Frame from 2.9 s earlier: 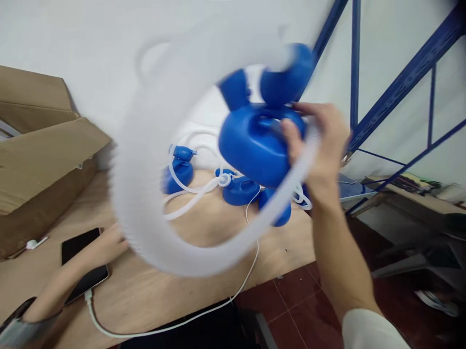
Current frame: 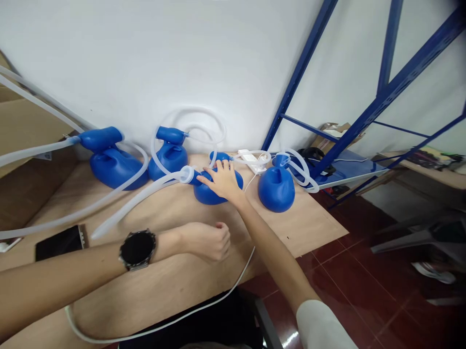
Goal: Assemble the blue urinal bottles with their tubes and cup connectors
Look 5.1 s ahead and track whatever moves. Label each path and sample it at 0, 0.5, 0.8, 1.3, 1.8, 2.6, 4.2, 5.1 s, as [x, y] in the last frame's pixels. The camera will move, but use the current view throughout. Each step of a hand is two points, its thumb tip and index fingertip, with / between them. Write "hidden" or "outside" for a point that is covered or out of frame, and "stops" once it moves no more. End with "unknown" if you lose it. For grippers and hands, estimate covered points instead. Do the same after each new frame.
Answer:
blue urinal bottle: [217, 187] [217, 187] [217, 187] [212, 186] [218, 211] [217, 211] [224, 212] [221, 206]
translucent corrugated tube with cap: [135, 202] [135, 202] [135, 202] [135, 202] [116, 192] hidden [93, 207] [137, 228]
right hand: [198, 178]/[204, 167] [142, 259]/[159, 206] [150, 259]/[162, 212] [207, 185]/[208, 171] [196, 185]/[206, 187] [196, 197]/[194, 188] [207, 212]/[189, 185] [212, 208]/[190, 189]

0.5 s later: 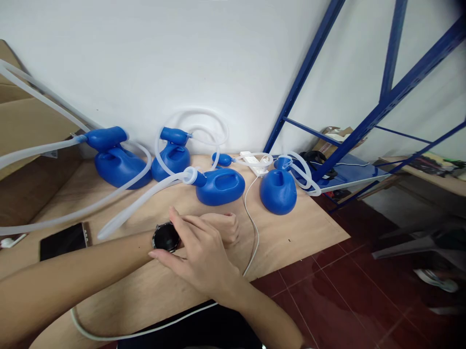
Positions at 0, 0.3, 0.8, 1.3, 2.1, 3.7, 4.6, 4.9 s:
blue urinal bottle: [220, 186] [220, 186] [216, 187] [220, 211] [220, 212] [227, 213] [224, 207] [224, 202]
translucent corrugated tube with cap: [138, 203] [138, 203] [138, 203] [122, 191] hidden [99, 205] [141, 226] [153, 233]
right hand: [147, 256]/[164, 205] [154, 257]/[167, 211] [210, 186]/[211, 172] [200, 186]/[209, 188] [199, 197]/[197, 188] [210, 212]/[193, 185] [214, 208]/[193, 190] [213, 205]/[193, 186]

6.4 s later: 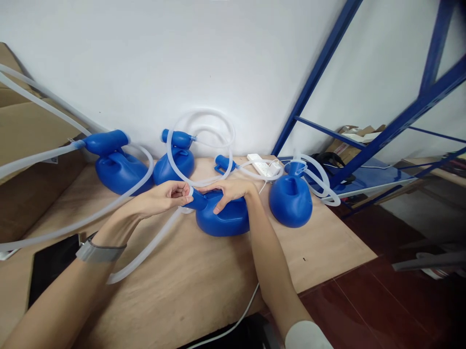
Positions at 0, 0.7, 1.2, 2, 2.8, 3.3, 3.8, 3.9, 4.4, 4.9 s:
blue urinal bottle: [223, 214] [224, 214] [225, 214] [224, 214] [214, 207] [214, 207] [218, 207] [222, 207] [227, 206] [223, 211]
translucent corrugated tube with cap: [149, 249] [149, 249] [149, 249] [149, 249] [149, 249] [149, 249] [145, 257] [144, 260] [116, 224] [81, 222]
white plastic ring: [191, 193] [186, 197] [162, 183] [150, 226] stops
left hand: [200, 200]/[183, 199] [202, 206]/[183, 200] [180, 194]/[159, 192] [180, 201]/[181, 203] [185, 202]/[185, 185] [169, 206]/[173, 183] unknown
right hand: [214, 217]/[191, 192] [215, 220]/[190, 191] [219, 220]/[195, 195] [218, 220]/[195, 193] [259, 176]/[260, 164] [226, 194]/[223, 173] [222, 202]/[214, 191] [227, 202]/[221, 190] [232, 200]/[235, 192] [226, 206]/[237, 195]

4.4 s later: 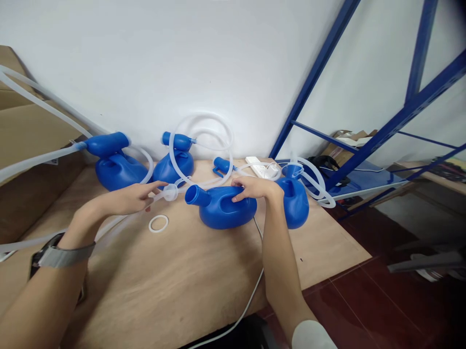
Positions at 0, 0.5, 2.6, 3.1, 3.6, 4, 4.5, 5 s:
blue urinal bottle: [226, 207] [222, 212] [200, 216] [194, 215] [194, 215] [197, 217] [205, 210] [203, 210]
blue cup connector: [224, 165] [224, 165] [224, 165] [223, 167] [244, 153] [254, 144] [249, 169] [238, 171]
translucent corrugated tube with cap: [120, 223] [94, 219] hidden [103, 226] [113, 232] [121, 238] [135, 248] [135, 248]
left hand: [149, 205]/[168, 186] [132, 171]/[140, 160] unknown
right hand: [232, 202]/[234, 194] [225, 207]/[236, 197] [206, 209]/[194, 195] [238, 173]/[239, 167] [260, 151]/[258, 149] [280, 140]/[274, 139] [256, 162]/[255, 155] [235, 177]/[238, 168]

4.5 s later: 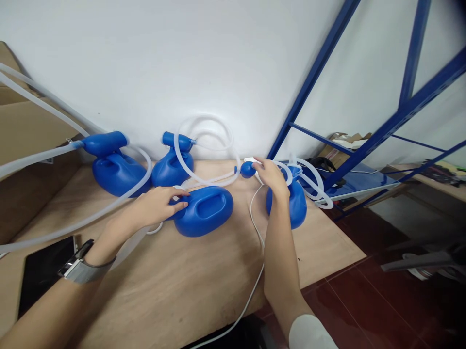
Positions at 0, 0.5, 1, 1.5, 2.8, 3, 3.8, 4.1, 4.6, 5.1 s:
blue cup connector: [248, 170] [237, 172] [252, 156] [247, 167] [260, 124] [259, 111] [185, 151] [183, 154] [190, 162] [195, 172]
translucent cup lid: hidden hidden hidden hidden [261, 107] [259, 83] [162, 139] [156, 146] [165, 155] [167, 167]
left hand: [188, 202]/[190, 195] [188, 202]/[191, 195] [189, 201]/[192, 195] [188, 193]/[186, 195] [188, 190]/[186, 193] [192, 187]/[189, 186] [171, 168]/[165, 172] [172, 165]/[167, 179] [165, 169]/[165, 166] [161, 183]/[167, 184]
right hand: [255, 162]/[254, 156] [233, 177]/[236, 169] [240, 170]/[243, 160] [251, 162]/[250, 161] [260, 148]/[261, 141] [261, 140]/[264, 142] [210, 164]/[204, 149] [198, 169]/[198, 148] [206, 172]/[204, 160] [214, 177]/[203, 169]

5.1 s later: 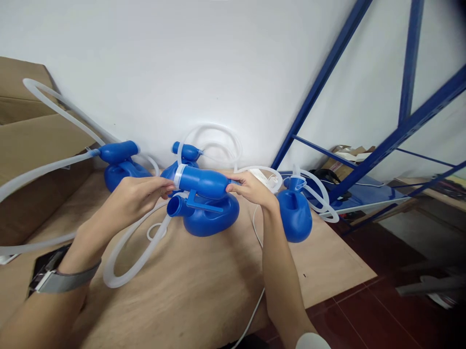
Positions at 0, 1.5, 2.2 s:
blue cup connector: [204, 182] [222, 191] [205, 195]
translucent cup lid: [177, 176] [155, 211] hidden
left hand: [171, 191]/[176, 192] [159, 200]/[157, 194] [182, 204]/[177, 206]
right hand: [221, 187]/[210, 179] [240, 193]/[230, 187] [226, 198]/[213, 188]

